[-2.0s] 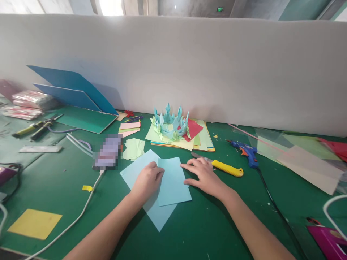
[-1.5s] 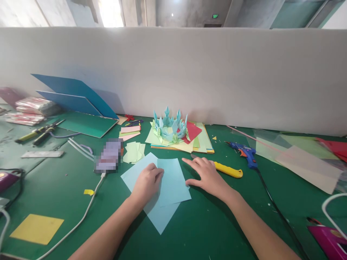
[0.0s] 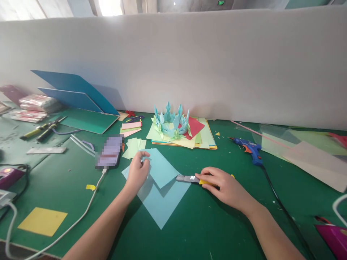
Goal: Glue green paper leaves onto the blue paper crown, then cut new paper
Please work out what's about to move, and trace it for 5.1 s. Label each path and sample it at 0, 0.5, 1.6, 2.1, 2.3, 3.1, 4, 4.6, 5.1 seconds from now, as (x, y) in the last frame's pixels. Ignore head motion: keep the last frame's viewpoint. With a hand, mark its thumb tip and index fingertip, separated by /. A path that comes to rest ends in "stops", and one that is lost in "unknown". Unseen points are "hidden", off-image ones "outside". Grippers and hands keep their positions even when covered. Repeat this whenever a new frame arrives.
yellow utility knife: (204, 181) (206, 183) (205, 186) (201, 183) (200, 181) (183, 166) (191, 160) (198, 164) (198, 164)
light blue paper sheet: (160, 168) (166, 168) (169, 169) (168, 169) (168, 170) (165, 170) (165, 170) (164, 170) (158, 173)
left hand: (146, 163)/(149, 157) (151, 166)/(155, 167) (173, 174)/(169, 161) (173, 174)/(169, 161) (173, 174)/(167, 160) (173, 176)/(167, 159) (172, 175)/(172, 163) (164, 171)/(169, 158) (115, 149)/(112, 142)
right hand: (204, 182)/(193, 178) (202, 182)/(193, 177) (198, 185)/(189, 181) (199, 182)/(192, 180) (197, 180)/(190, 179) (178, 165)/(174, 165) (192, 163)/(187, 156) (173, 186)/(171, 176) (174, 187)/(172, 176)

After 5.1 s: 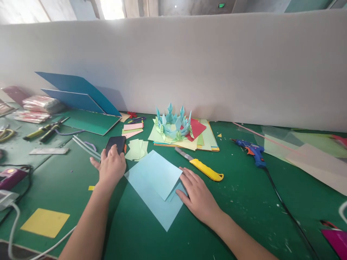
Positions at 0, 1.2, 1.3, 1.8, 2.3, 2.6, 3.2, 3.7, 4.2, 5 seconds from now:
light blue paper sheet: (160, 174) (160, 174) (157, 174) (159, 179) (150, 167) stops
light blue paper sheet: (157, 195) (157, 195) (165, 199) (189, 167) (184, 155) (174, 164) (175, 186) (184, 164) (174, 184) (178, 169)
left hand: (118, 149)/(115, 142) (151, 163)/(153, 159) (147, 159)/(146, 157) (149, 166)/(150, 152) (152, 155)/(158, 151) (159, 158)/(156, 148) (161, 167)/(161, 158) (164, 166)/(165, 161) (164, 166)/(163, 157) (132, 147)/(134, 143)
right hand: (176, 188)/(174, 177) (178, 189)/(178, 162) (179, 189)/(177, 163) (207, 168)/(209, 158) (213, 164)/(208, 162) (207, 172)/(200, 158) (191, 179)/(188, 178) (196, 174)/(193, 177) (187, 189)/(182, 189) (193, 189)/(188, 189)

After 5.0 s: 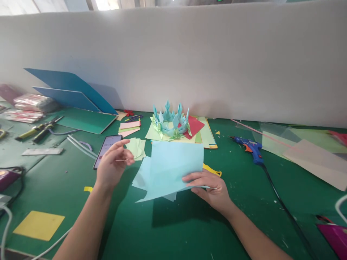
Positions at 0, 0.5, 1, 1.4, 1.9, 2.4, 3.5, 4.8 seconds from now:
light blue paper sheet: (173, 170) (166, 182) (172, 180) (175, 177) (182, 174) (181, 174) (181, 179) (168, 166)
left hand: (127, 147)/(130, 143) (156, 164)/(155, 153) (162, 170)/(166, 169) (168, 170)/(165, 162) (172, 170)/(168, 169) (173, 170)/(168, 170) (171, 175)/(172, 157) (159, 163)/(157, 148)
right hand: (190, 189)/(186, 189) (184, 196)/(185, 197) (188, 175)/(190, 176) (194, 173)/(191, 159) (183, 175)/(180, 170) (183, 174)/(180, 170) (189, 166)/(181, 167) (180, 178)/(185, 181)

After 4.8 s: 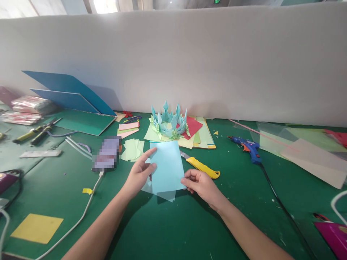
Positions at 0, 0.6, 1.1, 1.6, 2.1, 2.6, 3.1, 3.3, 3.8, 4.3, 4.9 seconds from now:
yellow utility knife: (198, 164) (198, 164) (198, 164) (198, 164) (195, 163) (194, 170) (196, 169) (198, 170) (197, 169) (197, 169) (197, 173)
light blue paper sheet: (167, 167) (172, 179) (175, 185) (173, 187) (154, 161) (148, 154) (149, 155) (149, 155) (149, 155) (149, 155) (162, 172)
left hand: (158, 164)/(156, 149) (165, 177)/(165, 156) (169, 183)/(171, 160) (165, 183)/(169, 160) (152, 161)/(143, 147) (146, 155)/(132, 145) (148, 156)/(135, 146) (147, 156)/(134, 145) (147, 157)/(134, 145) (147, 156)/(134, 146) (146, 167)/(144, 172)
right hand: (179, 179)/(184, 182) (185, 170)/(189, 179) (189, 165)/(192, 179) (195, 160)/(188, 170) (195, 166)/(188, 155) (202, 173)/(187, 168) (203, 172)/(189, 165) (205, 172)/(191, 166) (205, 172)/(191, 166) (205, 172)/(190, 166) (204, 174)/(191, 169)

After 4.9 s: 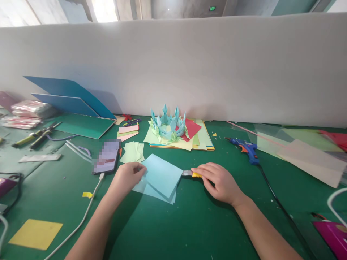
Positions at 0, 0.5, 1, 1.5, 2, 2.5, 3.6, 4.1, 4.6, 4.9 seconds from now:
yellow utility knife: (196, 175) (194, 177) (194, 180) (195, 180) (196, 178) (197, 175) (194, 169) (197, 169) (191, 165) (187, 164)
left hand: (146, 170)/(144, 174) (169, 176)/(173, 168) (171, 179)/(177, 170) (177, 181)/(180, 167) (175, 179)/(175, 165) (176, 179)/(172, 163) (165, 171)/(167, 163) (168, 172)/(159, 159) stops
right hand: (204, 175)/(191, 171) (198, 179)/(188, 175) (197, 181)/(186, 176) (197, 181)/(186, 176) (198, 179)/(188, 176) (201, 177)/(191, 175) (196, 171)/(188, 169) (200, 172)/(192, 171) (191, 168)/(183, 168) (186, 168)/(178, 167)

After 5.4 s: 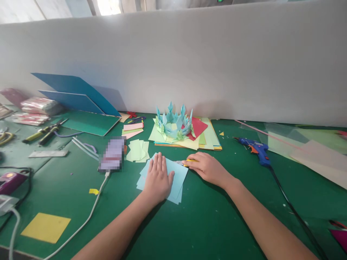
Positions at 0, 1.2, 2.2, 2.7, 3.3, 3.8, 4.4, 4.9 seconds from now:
yellow utility knife: (191, 162) (178, 155) (232, 157) (241, 164) (241, 164) (241, 164) (241, 164) hidden
light blue paper sheet: (165, 176) (164, 176) (162, 179) (165, 184) stops
stack of colored paper: (186, 135) (186, 135) (186, 135) (186, 135) (184, 128) stops
left hand: (172, 171)/(164, 157) (171, 171)/(168, 157) (174, 172)/(168, 160) (179, 161)/(178, 160) (169, 143)/(176, 144) (170, 142)/(176, 136) (164, 137)/(170, 138) (166, 140)/(172, 140)
right hand: (190, 165)/(182, 164) (179, 158)/(173, 155) (226, 157)/(221, 152) (208, 148)/(201, 142) (212, 143)/(202, 139) (214, 144)/(203, 142) (214, 141)/(206, 135) (216, 139)/(211, 139)

